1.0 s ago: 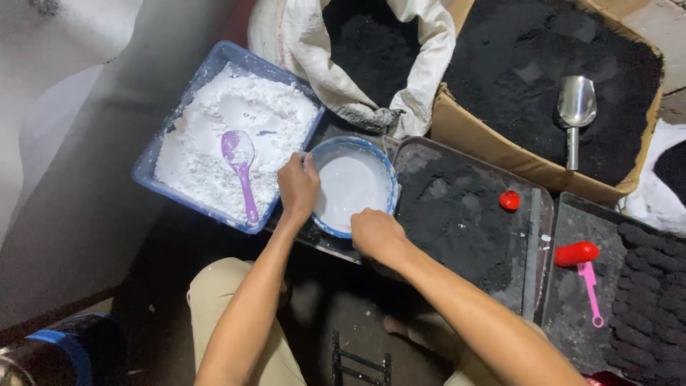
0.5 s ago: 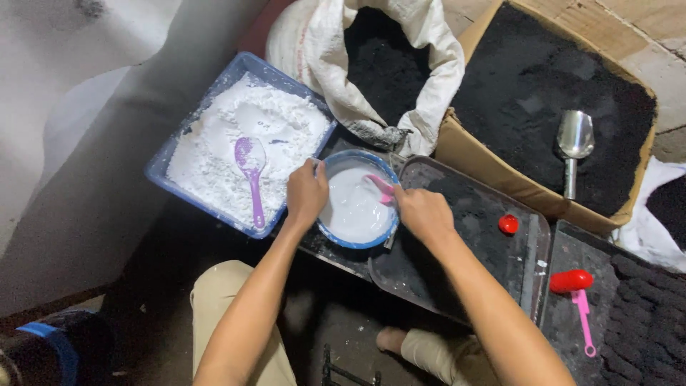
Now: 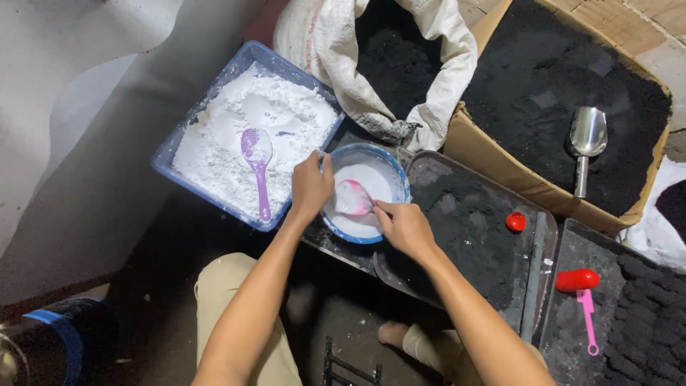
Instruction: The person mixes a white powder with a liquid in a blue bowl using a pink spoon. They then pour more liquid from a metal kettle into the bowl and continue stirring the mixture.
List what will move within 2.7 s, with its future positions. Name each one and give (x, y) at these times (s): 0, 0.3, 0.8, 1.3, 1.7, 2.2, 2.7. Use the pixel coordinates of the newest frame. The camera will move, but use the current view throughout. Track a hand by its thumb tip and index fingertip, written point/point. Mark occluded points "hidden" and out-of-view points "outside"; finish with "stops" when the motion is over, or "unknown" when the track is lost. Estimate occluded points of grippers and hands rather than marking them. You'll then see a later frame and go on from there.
pink plastic spoon: (366, 203) (390, 189) (397, 181) (393, 196) (393, 211) stops
purple plastic spoon: (259, 168) (259, 168) (259, 168) (259, 166) (241, 141) (255, 132) (273, 135)
left hand: (331, 157)/(328, 163) (326, 157)/(323, 172) (317, 157)/(312, 168) (267, 187)/(252, 197) (245, 157)/(238, 163) (250, 148)/(250, 157) (265, 143)/(261, 165)
right hand: (375, 212)/(374, 205) (400, 203)/(399, 193) (408, 198)/(407, 186) (404, 211)/(406, 197) (405, 223)/(406, 210) stops

